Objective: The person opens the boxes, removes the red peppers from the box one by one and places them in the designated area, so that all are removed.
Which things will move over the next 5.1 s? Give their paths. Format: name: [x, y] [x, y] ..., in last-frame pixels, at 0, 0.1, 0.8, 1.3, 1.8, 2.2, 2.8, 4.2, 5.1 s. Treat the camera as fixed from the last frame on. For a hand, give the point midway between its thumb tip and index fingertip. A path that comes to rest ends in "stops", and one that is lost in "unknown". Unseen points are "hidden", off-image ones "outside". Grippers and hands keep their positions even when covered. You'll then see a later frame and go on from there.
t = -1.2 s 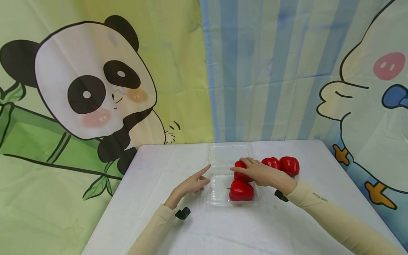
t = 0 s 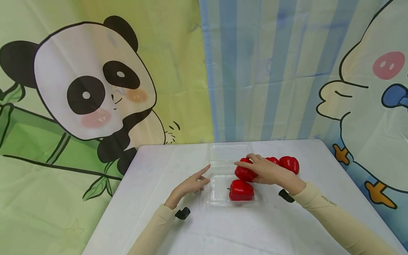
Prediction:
red bell pepper: [246, 170] [246, 170] [246, 168] [248, 168] [251, 168] [254, 167] [260, 169] [272, 176] [276, 184]
right hand: [244, 174] [245, 174] [245, 172] [246, 172] [249, 171] [252, 171] [257, 172] [271, 178] [273, 187]

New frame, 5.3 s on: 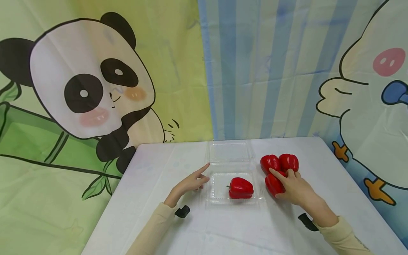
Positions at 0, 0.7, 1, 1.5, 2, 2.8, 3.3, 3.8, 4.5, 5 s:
right hand: [274, 186] [275, 184] [274, 184] [273, 182] [272, 182] [270, 183] [270, 183] [269, 184] [264, 180] [257, 177]

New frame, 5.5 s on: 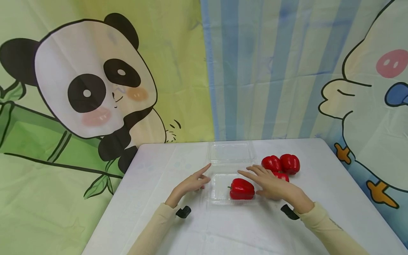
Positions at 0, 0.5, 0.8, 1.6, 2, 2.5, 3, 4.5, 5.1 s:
right hand: [247, 184] [243, 191] [242, 192] [242, 193] [243, 192] [242, 192] [242, 191] [243, 185] [245, 185]

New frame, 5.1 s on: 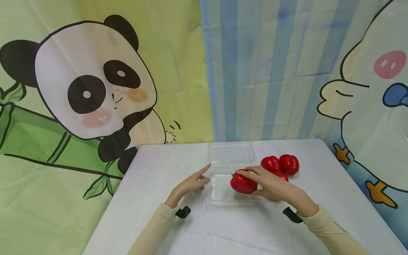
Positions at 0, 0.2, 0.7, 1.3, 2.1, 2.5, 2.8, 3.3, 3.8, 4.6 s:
red bell pepper: [244, 182] [245, 182] [248, 182] [251, 182] [257, 181] [260, 182] [263, 182] [269, 182] [273, 182] [281, 183]
right hand: [244, 185] [246, 186] [249, 186] [252, 186] [259, 186] [262, 187] [265, 187] [271, 187] [276, 187] [284, 186]

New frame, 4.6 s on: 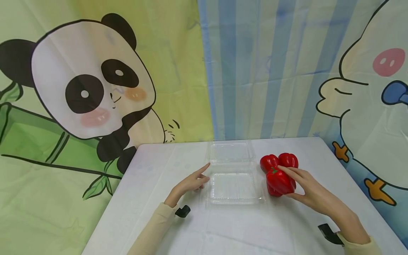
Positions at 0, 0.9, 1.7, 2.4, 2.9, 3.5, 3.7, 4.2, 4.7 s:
red bell pepper: [280, 181] [288, 180] [295, 180] [300, 180] [301, 180] [301, 181] stops
right hand: [283, 185] [290, 184] [297, 183] [301, 183] [302, 182] [301, 183] [300, 183] [297, 184] [296, 184]

